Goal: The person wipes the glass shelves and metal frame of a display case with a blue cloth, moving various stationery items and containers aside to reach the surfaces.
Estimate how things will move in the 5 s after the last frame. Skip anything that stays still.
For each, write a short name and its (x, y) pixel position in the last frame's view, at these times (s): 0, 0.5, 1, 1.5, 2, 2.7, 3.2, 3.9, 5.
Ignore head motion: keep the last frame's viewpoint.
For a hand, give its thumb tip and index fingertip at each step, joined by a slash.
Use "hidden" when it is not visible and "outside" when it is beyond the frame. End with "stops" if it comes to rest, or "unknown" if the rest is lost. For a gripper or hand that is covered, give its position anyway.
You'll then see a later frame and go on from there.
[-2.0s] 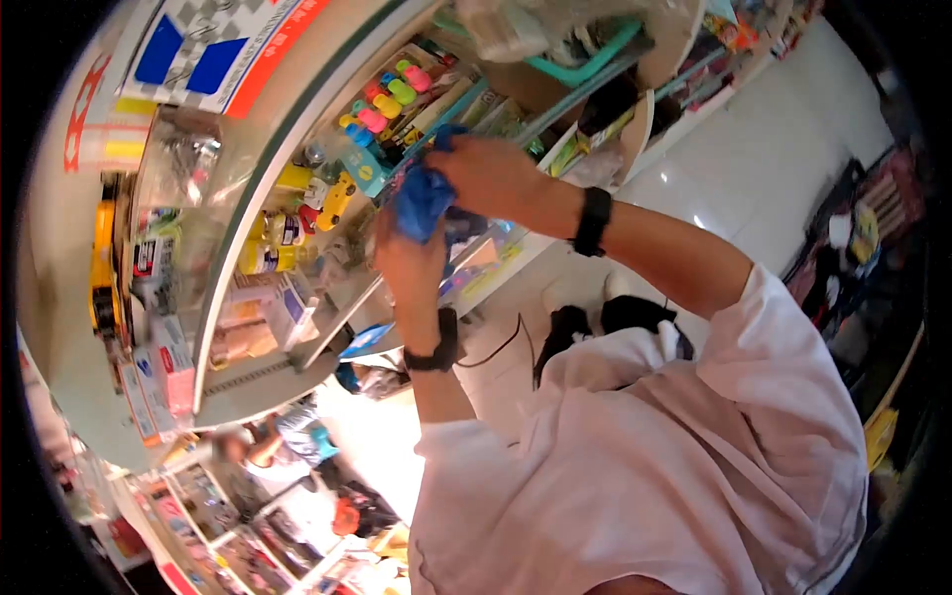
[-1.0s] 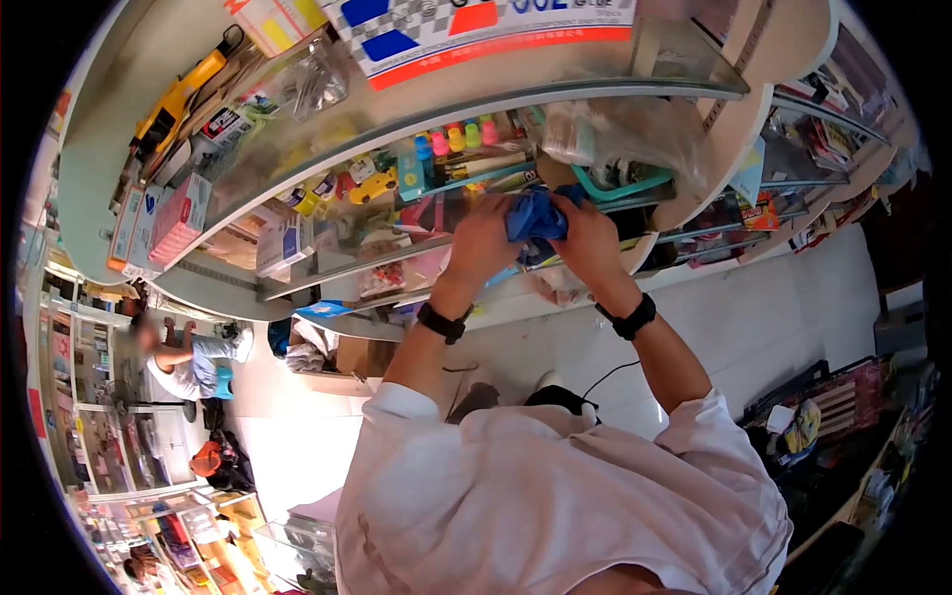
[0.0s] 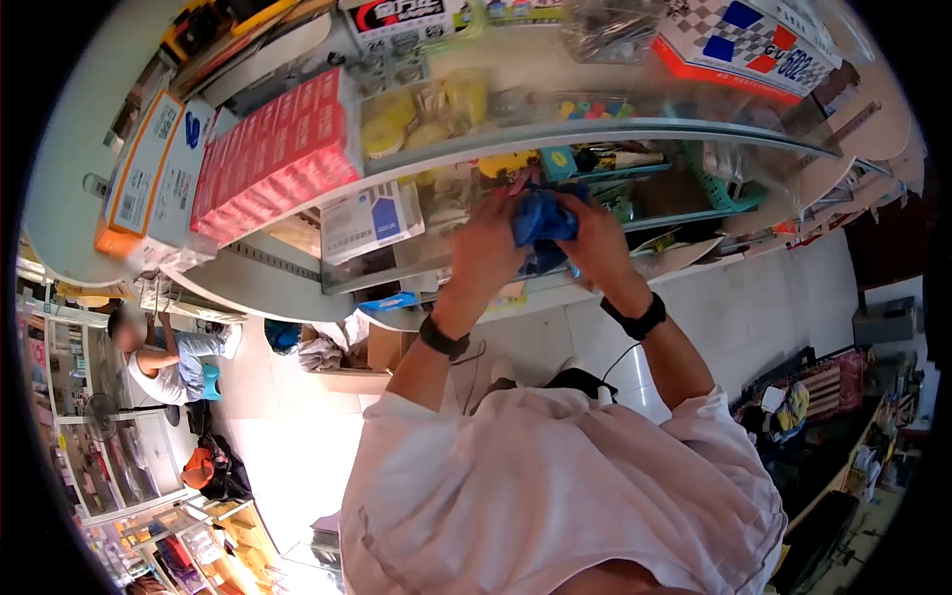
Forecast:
blue cloth: (543, 219) (495, 233) (495, 245) (489, 325) (240, 321) (257, 318) (303, 331) (375, 311) (571, 228)
left hand: (518, 245)/(518, 199) (470, 259)/(470, 216) (477, 263)/(473, 219) (466, 340)/(468, 300) (243, 323)/(218, 309) (271, 320)/(227, 287) (318, 329)/(304, 295) (368, 325)/(342, 298) (550, 249)/(556, 206)
right hand: (549, 236)/(551, 195) (511, 248)/(505, 210) (517, 253)/(505, 215) (499, 328)/(489, 289) (243, 353)/(241, 266) (252, 322)/(258, 255) (281, 345)/(293, 284) (393, 315)/(386, 254) (580, 255)/(592, 228)

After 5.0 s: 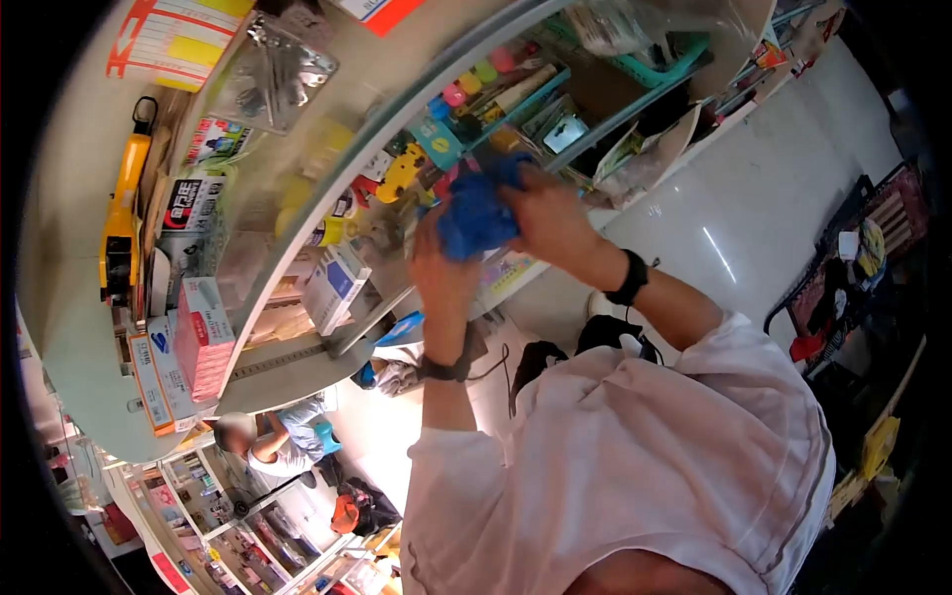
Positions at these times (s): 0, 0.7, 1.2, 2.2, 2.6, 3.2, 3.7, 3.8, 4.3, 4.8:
blue cloth: (478, 211) (564, 323) (591, 292) (569, 228) (583, 223) (588, 226) (585, 231) (587, 234) (536, 283) (554, 267)
left hand: (471, 241)/(447, 203) (554, 338)/(551, 316) (582, 303)/(580, 288) (570, 244)/(563, 225) (577, 238)/(576, 222) (584, 240)/(582, 224) (582, 247)/(581, 229) (583, 249)/(582, 232) (539, 291)/(532, 277) (554, 280)/(549, 262)
right hand: (503, 231)/(501, 198) (572, 330)/(570, 304) (594, 298)/(594, 277) (579, 232)/(568, 221) (591, 234)/(583, 221) (596, 236)/(589, 223) (596, 241)/(586, 229) (596, 242)/(587, 231) (553, 282)/(539, 274) (567, 273)/(556, 262)

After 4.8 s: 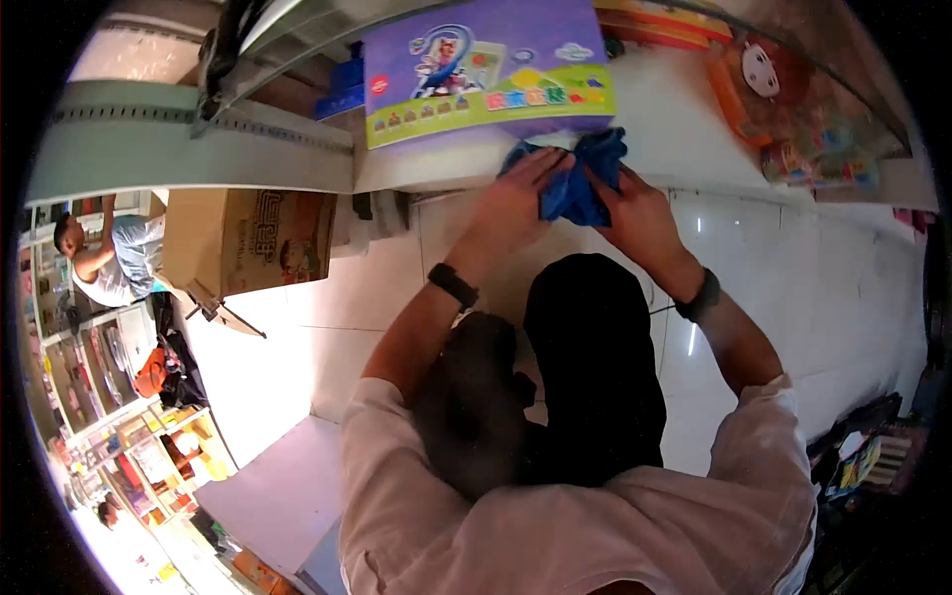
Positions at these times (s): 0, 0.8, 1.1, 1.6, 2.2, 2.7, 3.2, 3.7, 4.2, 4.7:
blue cloth: (576, 181) (354, 195) (371, 217) (385, 198) (352, 204) (270, 208) (302, 205) (305, 203) (312, 201) (315, 199)
left hand: (552, 212)/(572, 158) (364, 211)/(333, 196) (384, 237)/(362, 223) (402, 224)/(375, 206) (376, 215)/(349, 208) (286, 218)/(251, 219) (309, 204)/(281, 199) (326, 211)/(301, 202) (334, 223)/(307, 212) (347, 218)/(317, 205)
right hand: (593, 220)/(588, 172) (373, 186)/(359, 157) (385, 219)/(373, 197) (404, 206)/(393, 174) (370, 194)/(359, 180) (279, 210)/(249, 147) (301, 204)/(294, 144) (297, 215)/(292, 154) (298, 230)/(280, 168) (308, 232)/(281, 170)

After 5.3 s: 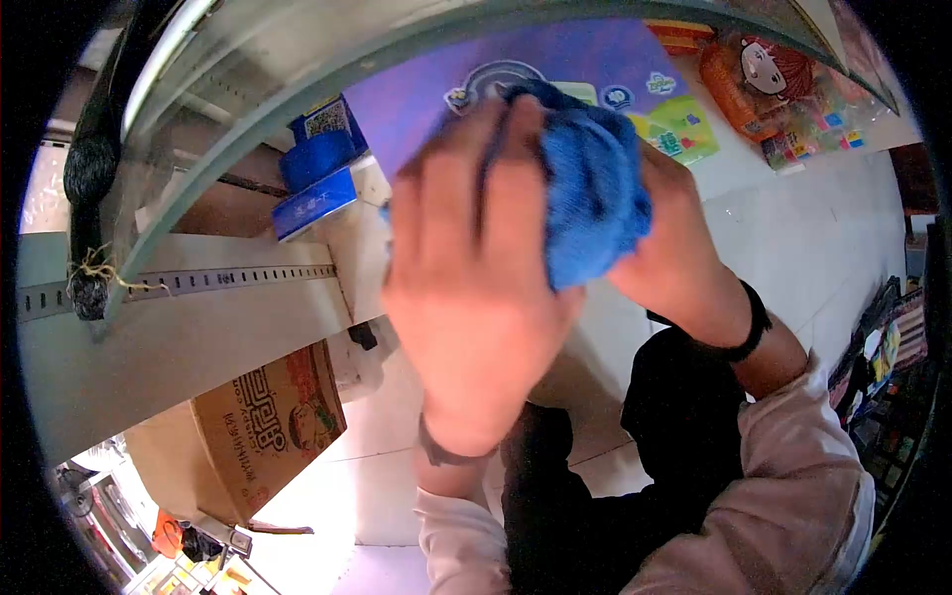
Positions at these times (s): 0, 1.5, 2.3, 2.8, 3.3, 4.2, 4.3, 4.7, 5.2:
blue cloth: (583, 181) (559, 146) (706, 139) (713, 177) (721, 185) outside outside outside outside
left hand: (543, 221)/(522, 117) (542, 174)/(555, 59) (691, 134)/(699, 104) (694, 205)/(707, 141) (703, 213)/(704, 151) outside outside outside outside
right hand: (560, 222)/(547, 127) (582, 162)/(570, 61) (713, 144)/(713, 103) (725, 181)/(721, 146) (729, 213)/(732, 162) outside outside outside outside

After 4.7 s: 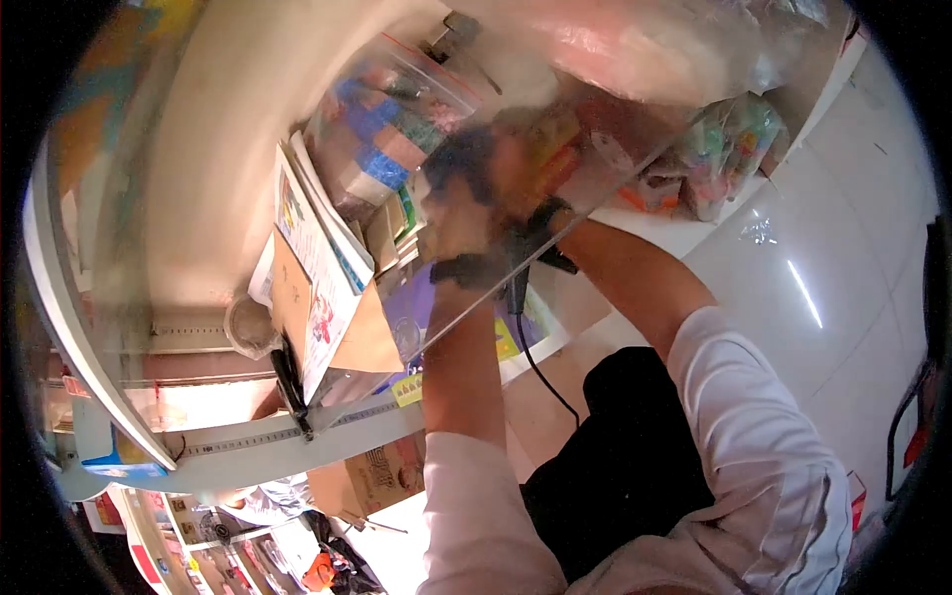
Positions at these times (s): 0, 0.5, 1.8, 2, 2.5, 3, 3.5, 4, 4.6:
blue cloth: (461, 161) (494, 132) (613, 338) (480, 323) (490, 253) (573, 195) outside outside (629, 419)
left hand: (485, 184)/(461, 165) (486, 141)/(469, 153) (588, 379)/(560, 340) (484, 384)/(412, 342) (482, 334)/(442, 279) (556, 282)/(502, 206) unknown
right hand: (482, 141)/(485, 122) (509, 134)/(520, 103) (628, 351)/(619, 312) (557, 342)/(462, 302) (539, 276)/(505, 219) (629, 234)/(605, 163) (722, 590)/(764, 555) unknown

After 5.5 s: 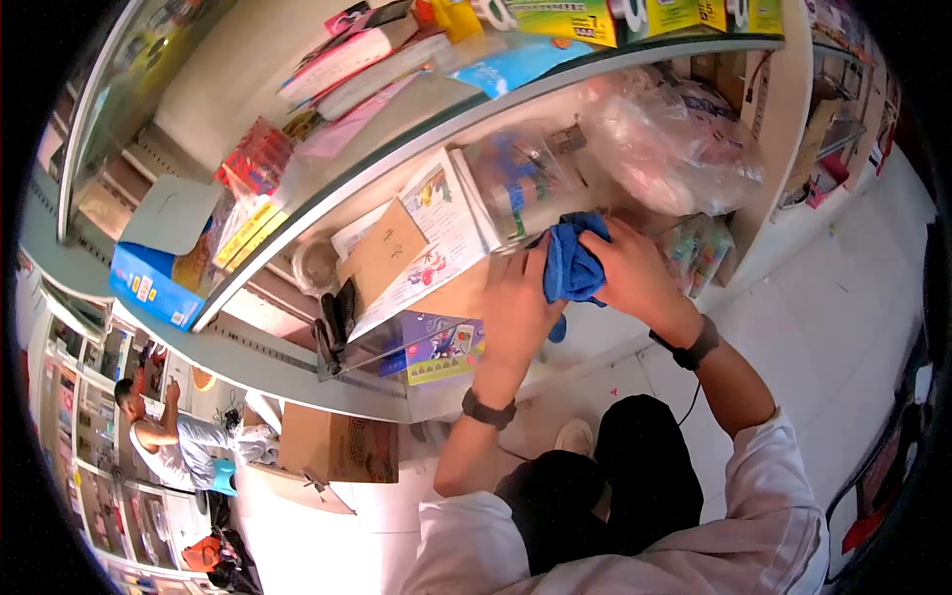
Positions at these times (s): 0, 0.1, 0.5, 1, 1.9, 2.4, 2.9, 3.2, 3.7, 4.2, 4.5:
blue cloth: (573, 260) (571, 273) (502, 279) (432, 119) (532, 184) (590, 230) (554, 266) (593, 271) (744, 210) (762, 325) (762, 257)
left hand: (559, 299)/(545, 236) (556, 307)/(543, 250) (485, 305)/(459, 248) (436, 143)/(433, 128) (444, 160)/(442, 140) (560, 262)/(560, 213) (542, 299)/(527, 254) (571, 302)/(565, 260) (712, 245)/(712, 186) (754, 324)/(740, 309) (761, 258)/(749, 253)
right hand: (580, 279)/(582, 242) (581, 291)/(584, 256) (523, 289)/(514, 239) (457, 121)/(468, 107) (483, 107)/(485, 105) (609, 250)/(602, 205) (577, 282)/(570, 240) (613, 291)/(608, 259) (754, 224)/(767, 186) (780, 329)/(789, 320) (779, 259)/(784, 258)

